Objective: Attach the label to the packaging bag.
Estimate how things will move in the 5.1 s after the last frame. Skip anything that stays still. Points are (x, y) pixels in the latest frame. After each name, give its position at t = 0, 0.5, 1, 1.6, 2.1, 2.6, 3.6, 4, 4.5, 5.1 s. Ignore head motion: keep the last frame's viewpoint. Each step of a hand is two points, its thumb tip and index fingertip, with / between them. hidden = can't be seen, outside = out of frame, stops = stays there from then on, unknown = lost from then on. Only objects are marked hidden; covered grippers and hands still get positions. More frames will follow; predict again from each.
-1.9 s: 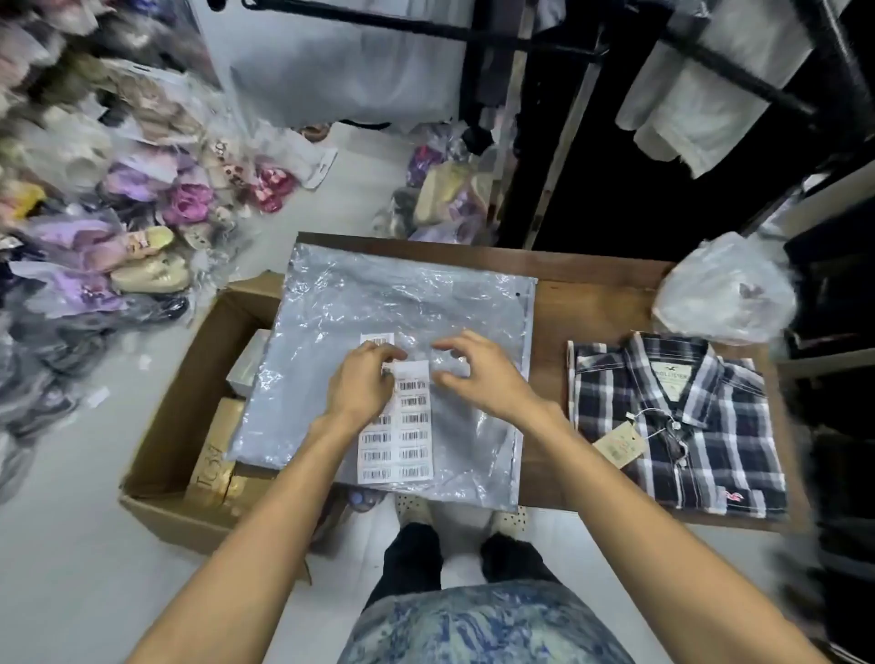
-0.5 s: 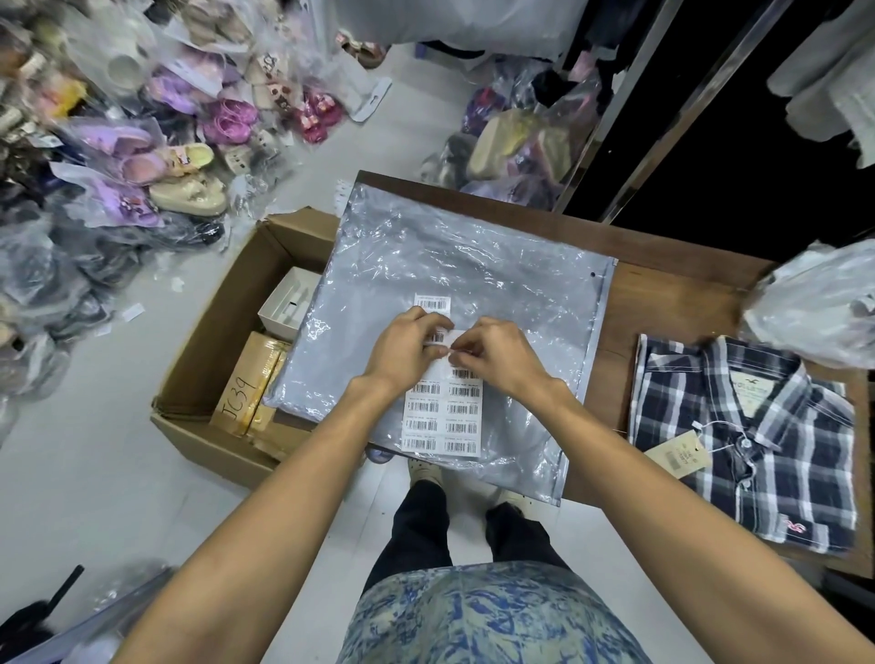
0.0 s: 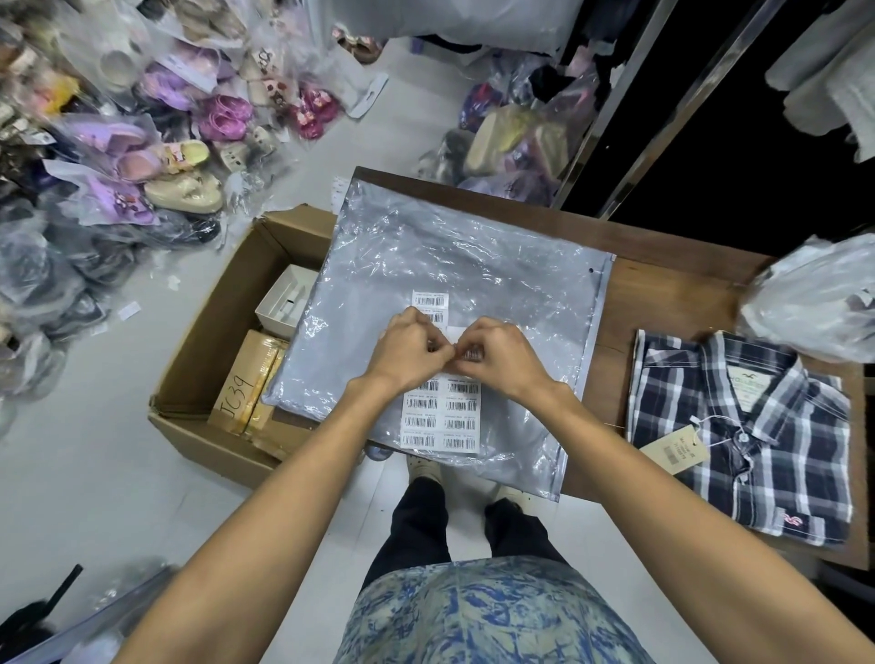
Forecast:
small white barcode label: (462, 361) (461, 354) (461, 348) (505, 328) (562, 306) (590, 278) (585, 265) stops
left hand: (446, 349)/(446, 353) (449, 351)/(446, 349) (447, 347)/(447, 347) (488, 323)/(486, 330) (543, 302)/(534, 310) (569, 271)/(564, 283) (568, 260)/(560, 270) (566, 261)/(558, 271) (565, 262)/(548, 271) (571, 266)/(566, 259)
right hand: (449, 369)/(455, 358) (468, 362)/(469, 345) (472, 359)/(475, 353) (509, 342)/(512, 334) (575, 315)/(579, 294) (602, 285)/(634, 282) (596, 273)/(618, 264) (597, 271)/(617, 263) (590, 276)/(625, 270) (581, 261)/(613, 273)

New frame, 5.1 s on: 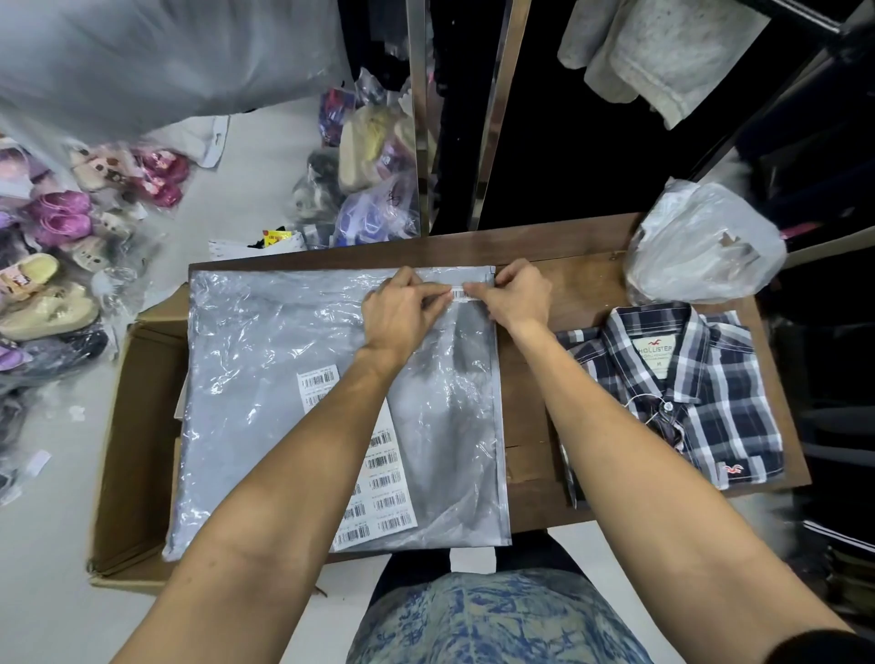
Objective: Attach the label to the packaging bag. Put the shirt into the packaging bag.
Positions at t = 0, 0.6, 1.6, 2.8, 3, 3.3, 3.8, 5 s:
small white barcode label: (462, 293) (457, 292) (456, 295) (495, 303) stops
folded plaid shirt: (667, 403) (667, 403) (667, 403) (667, 403) (667, 403) (667, 403) (651, 413) (624, 407)
left hand: (451, 296)/(446, 286) (449, 298)/(443, 288) (448, 296)/(444, 286) (443, 291)/(446, 280) (508, 331)/(514, 322) (575, 359)/(549, 351) (574, 375)/(567, 365) (488, 401)/(490, 411)
right hand: (461, 284)/(497, 285) (452, 277)/(482, 282) (460, 297)/(498, 283) (500, 291)/(517, 283) (555, 310)/(553, 300) (610, 351)/(597, 334) (596, 382)/(574, 320) (608, 332)/(599, 330)

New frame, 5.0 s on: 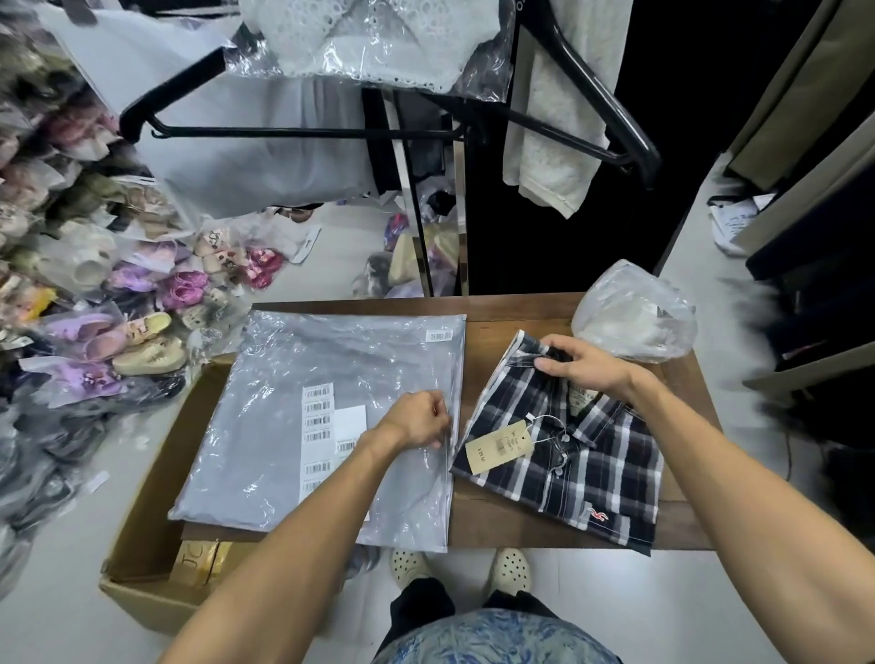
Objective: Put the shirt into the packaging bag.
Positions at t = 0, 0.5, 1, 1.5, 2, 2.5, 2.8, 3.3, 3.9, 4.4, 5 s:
folded plaid shirt: (565, 442) (549, 441) (522, 459) (518, 456) (480, 438) (479, 436) (463, 429) (456, 429) (409, 418) (370, 415) (344, 409)
clear grey plastic packaging bag: (335, 422) (337, 423) (347, 422) (345, 419) (348, 418) (350, 416) (351, 408) stops
left hand: (442, 417)/(441, 423) (433, 415)/(432, 421) (451, 415)/(449, 421) (452, 417)/(450, 423) (461, 419)/(458, 427) (451, 421)/(451, 423) (455, 414)/(453, 417) (454, 416)/(453, 421) (456, 412)/(452, 419) (453, 410)/(449, 422) (459, 412)/(456, 422)
right hand: (537, 365)/(535, 366) (520, 357)/(520, 360) (485, 370)/(496, 352) (539, 388)/(551, 384) (485, 361)/(495, 366) (521, 388)/(528, 385) (498, 363)/(504, 358) (512, 405)/(513, 386) (480, 430)/(484, 407) (483, 374)/(462, 398) (488, 346)/(432, 388)

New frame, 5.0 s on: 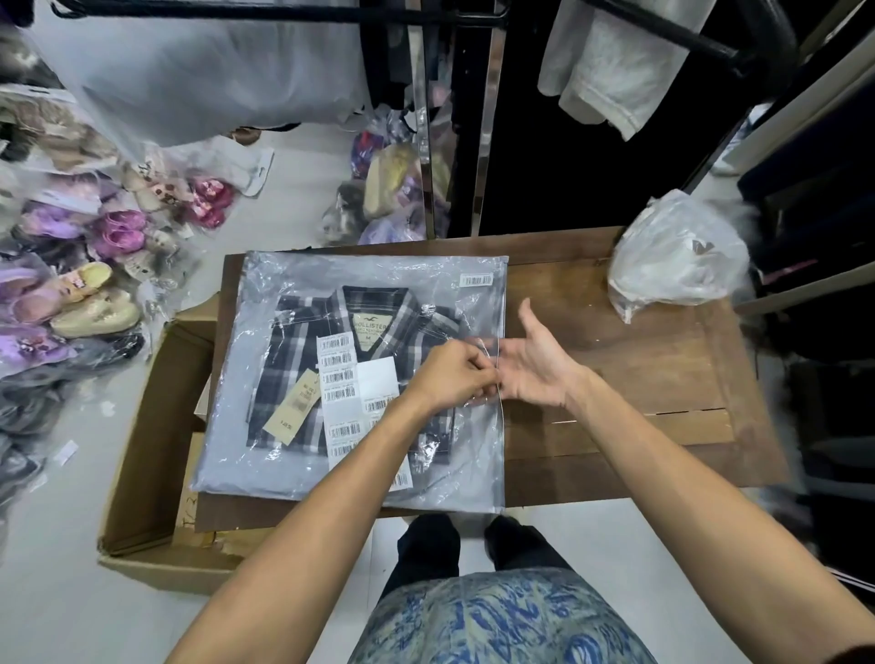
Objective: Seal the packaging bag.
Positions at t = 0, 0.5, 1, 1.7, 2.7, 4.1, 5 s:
left hand: (496, 375)/(494, 386) (461, 331)/(464, 307) (484, 291)/(491, 256) (486, 288)/(497, 257) (481, 328)/(492, 306) (464, 373)/(492, 318) (496, 491)/(500, 394)
right hand: (524, 299)/(460, 349) (501, 315)/(502, 311) (505, 264)/(503, 266) (497, 264)/(518, 254) (512, 328)/(523, 315) (518, 392)/(519, 387) (521, 431)/(526, 426)

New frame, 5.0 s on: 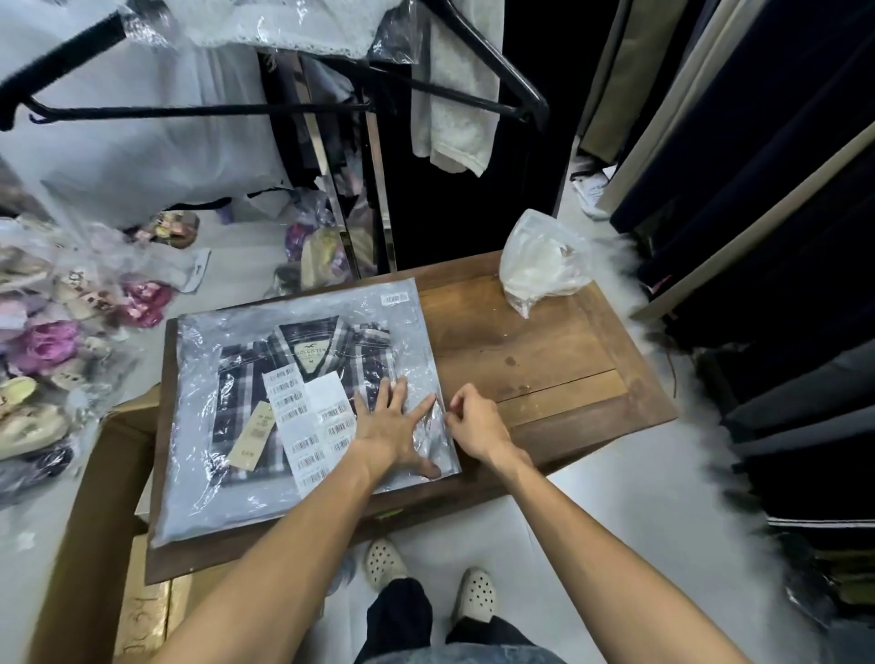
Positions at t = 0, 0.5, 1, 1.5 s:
left hand: (440, 472)/(431, 389) (440, 471)/(431, 390) (441, 471)/(434, 388) (310, 393)/(290, 368)
right hand: (451, 414)/(455, 409) (459, 441)/(460, 437) (461, 463)/(464, 454) (392, 401)/(399, 366)

